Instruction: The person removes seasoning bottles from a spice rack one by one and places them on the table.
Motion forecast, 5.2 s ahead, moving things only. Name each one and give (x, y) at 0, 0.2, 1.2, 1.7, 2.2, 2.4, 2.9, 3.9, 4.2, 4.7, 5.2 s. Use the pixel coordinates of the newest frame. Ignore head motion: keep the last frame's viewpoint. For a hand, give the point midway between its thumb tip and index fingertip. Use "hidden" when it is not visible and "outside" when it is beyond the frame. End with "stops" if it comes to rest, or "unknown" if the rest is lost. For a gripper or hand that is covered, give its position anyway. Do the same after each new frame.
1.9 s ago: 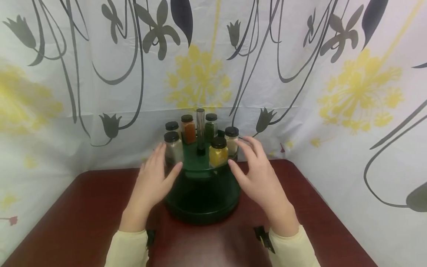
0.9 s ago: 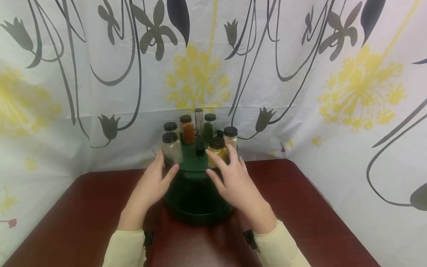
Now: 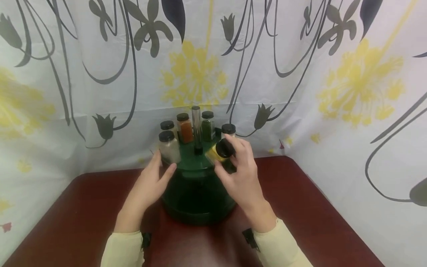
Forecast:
yellow spice bottle: (220, 152) (223, 156) (253, 223) (256, 225) (260, 225) (260, 225) (260, 226) (263, 240) stops
gray-white spice bottle: (169, 148) (169, 148) (172, 149) (176, 152) (177, 153) (178, 154) (182, 155) stops
olive-tan spice bottle: (167, 128) (167, 128) (165, 132) (163, 140) (163, 141) (163, 143) (165, 146) stops
orange spice bottle: (185, 128) (185, 128) (181, 129) (176, 130) (174, 130) (174, 130) (171, 132) stops
green herb bottle: (207, 125) (207, 125) (204, 125) (198, 125) (192, 125) (191, 125) stops
right hand: (224, 151) (227, 152) (250, 214) (253, 218) (259, 219) (260, 219) (262, 220) (227, 171) (195, 153) (178, 142) (178, 144)

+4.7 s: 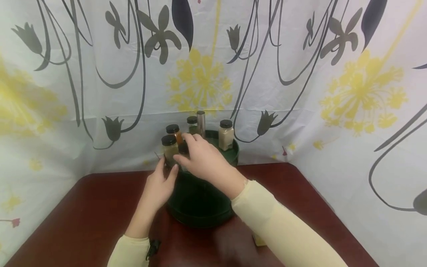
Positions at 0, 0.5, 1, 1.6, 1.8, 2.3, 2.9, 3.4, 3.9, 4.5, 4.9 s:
gray-white spice bottle: (185, 162) (186, 160) (190, 154) (198, 156) (201, 169) (221, 204) (235, 224) (238, 230) stops
olive-tan spice bottle: (170, 150) (170, 150) (170, 150) (170, 150) (170, 150) (170, 150) (170, 150) (170, 150) (170, 150) (173, 151) (178, 157)
orange spice bottle: (175, 133) (175, 133) (175, 133) (175, 133) (175, 133) (175, 133) (175, 133) (175, 133) (175, 133) (175, 137) (169, 140)
green herb bottle: (193, 126) (193, 126) (193, 126) (193, 126) (193, 126) (193, 126) (193, 126) (193, 126) (193, 126) (192, 130) (185, 133)
right hand: (183, 145) (183, 146) (186, 142) (193, 140) (199, 153) (218, 189) (232, 215) (239, 224) (240, 225) stops

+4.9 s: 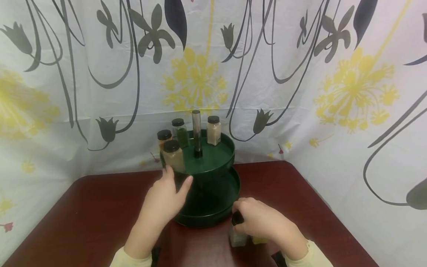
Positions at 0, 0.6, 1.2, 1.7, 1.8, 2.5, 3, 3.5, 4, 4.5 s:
olive-tan spice bottle: (173, 156) (192, 160) stops
orange spice bottle: (164, 140) (171, 155) stops
green herb bottle: (179, 132) (168, 135) stops
cream spice bottle: (213, 130) (202, 128) (202, 129) (202, 129) (201, 128) (200, 128) (192, 129) stops
left hand: (183, 171) (216, 192) (174, 169) (172, 162) stops
right hand: (239, 226) (240, 226) (239, 225) (240, 226) (240, 225) (240, 226) (236, 224) (226, 198) (200, 152) (193, 152)

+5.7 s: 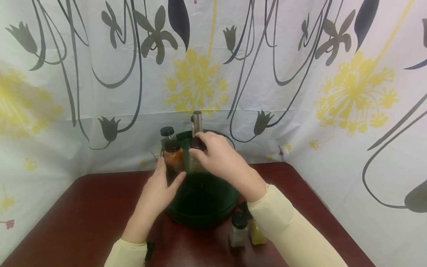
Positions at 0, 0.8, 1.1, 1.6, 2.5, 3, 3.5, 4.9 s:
olive-tan spice bottle: (197, 155) (202, 155) (202, 165) (202, 185) (210, 210) (213, 223) (214, 233) (215, 234)
green herb bottle: (168, 136) (168, 136) (168, 136) (168, 136) (168, 136) (168, 136) (168, 136) (166, 146)
right hand: (195, 145) (200, 145) (200, 155) (201, 171) (206, 197) (210, 211) (213, 225) (210, 198)

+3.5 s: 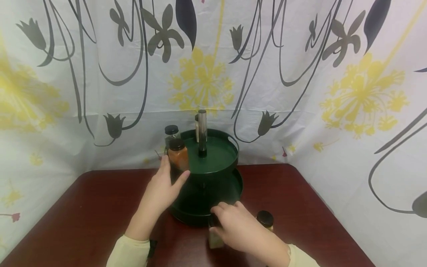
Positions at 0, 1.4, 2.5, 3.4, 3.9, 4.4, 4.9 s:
orange spice bottle: (178, 156) (186, 158) (202, 160) (210, 159) (209, 158) stops
green herb bottle: (172, 136) (171, 145) (176, 152) (180, 155) stops
cream spice bottle: (197, 128) (193, 129) (183, 131) (178, 130) stops
right hand: (215, 224) (213, 198) (222, 184) (226, 172) (215, 156) (208, 150) (206, 149)

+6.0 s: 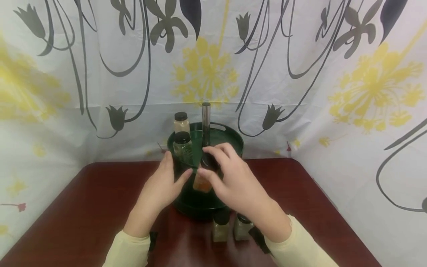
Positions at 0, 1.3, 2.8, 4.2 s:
orange spice bottle: (205, 174) (198, 203) (201, 230) (202, 231)
green herb bottle: (183, 148) (183, 148) (183, 148) (196, 151)
cream spice bottle: (181, 123) (181, 123) (181, 123) (177, 134)
left hand: (183, 161) (181, 160) (182, 156) (193, 165)
right hand: (204, 160) (196, 191) (199, 224) (211, 175)

